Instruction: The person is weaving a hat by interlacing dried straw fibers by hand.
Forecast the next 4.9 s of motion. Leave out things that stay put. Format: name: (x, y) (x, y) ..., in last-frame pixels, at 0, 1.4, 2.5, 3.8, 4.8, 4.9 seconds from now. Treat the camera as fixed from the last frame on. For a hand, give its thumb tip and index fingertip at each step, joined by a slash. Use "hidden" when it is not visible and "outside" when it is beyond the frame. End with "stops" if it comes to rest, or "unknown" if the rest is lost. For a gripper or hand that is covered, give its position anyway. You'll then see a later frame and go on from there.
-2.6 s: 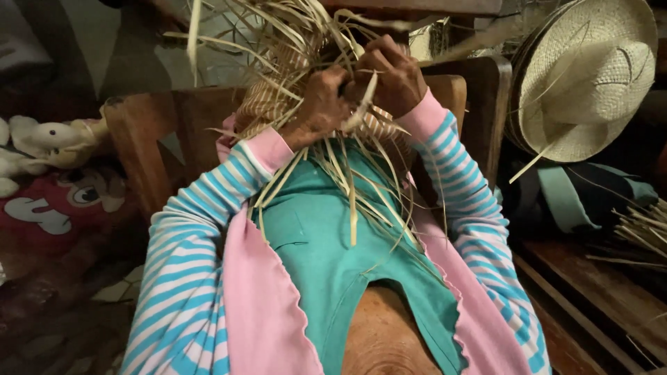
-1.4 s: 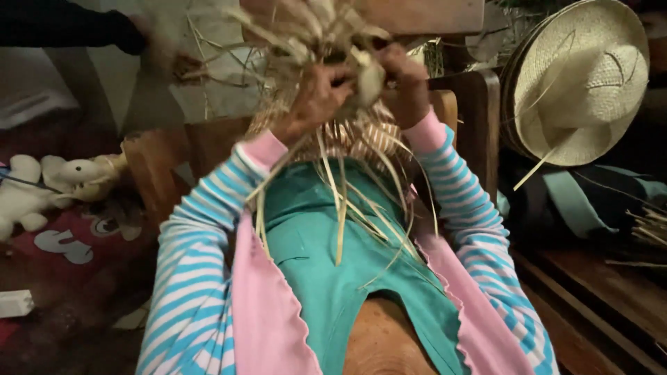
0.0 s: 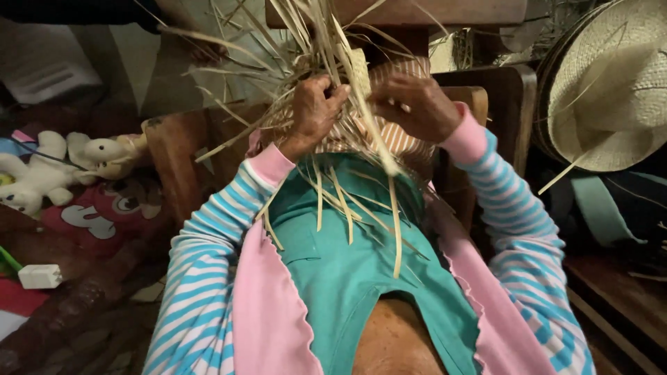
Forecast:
partly woven straw hat with loose fibers: (339, 75) (352, 68) (334, 69) (334, 69) (342, 69) (343, 69)
left hand: (346, 86)/(334, 99) (363, 71)/(337, 93) (330, 97)/(324, 101) (349, 92)/(350, 89) (355, 84)/(350, 95) (355, 86)/(350, 96)
right hand: (373, 107)/(368, 103) (373, 115)/(371, 126) (346, 93)/(338, 79) (343, 82)/(345, 85) (363, 90)/(361, 87) (355, 90)/(361, 93)

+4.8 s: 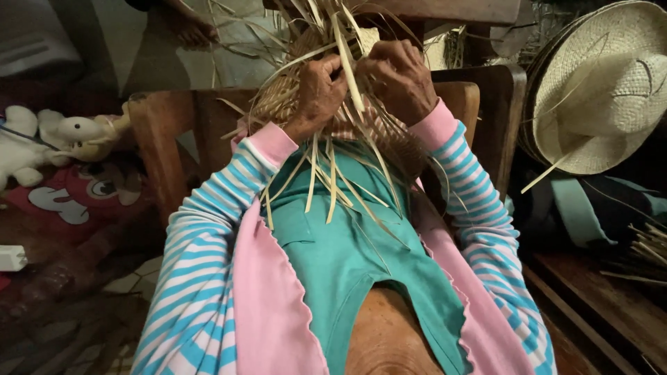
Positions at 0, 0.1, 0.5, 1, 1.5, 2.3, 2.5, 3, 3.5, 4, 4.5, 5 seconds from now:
partly woven straw hat with loose fibers: (344, 50) (345, 50) (342, 49) (346, 51) (345, 51) (354, 58) (352, 53) (350, 51) (354, 52) (359, 60) (354, 47) (355, 39)
left hand: (356, 67)/(351, 78) (356, 69)/(350, 79) (361, 74)/(357, 85) (358, 69)/(352, 55) (349, 76)/(353, 79) (363, 68)/(355, 75) (369, 73)/(362, 69) (366, 73)/(356, 84) (378, 82)/(362, 76) (367, 58)/(361, 83) (358, 64)/(345, 76) (347, 61)/(347, 69)
right hand: (364, 73)/(364, 68) (357, 72)/(363, 75) (361, 37)/(369, 40) (383, 60)/(376, 60) (369, 53)/(368, 44) (371, 88)/(367, 92) (374, 68)/(362, 58) (358, 69)/(367, 61) (376, 88)/(379, 87) (393, 64)/(390, 55) (375, 71)/(375, 59) (364, 65)/(362, 59)

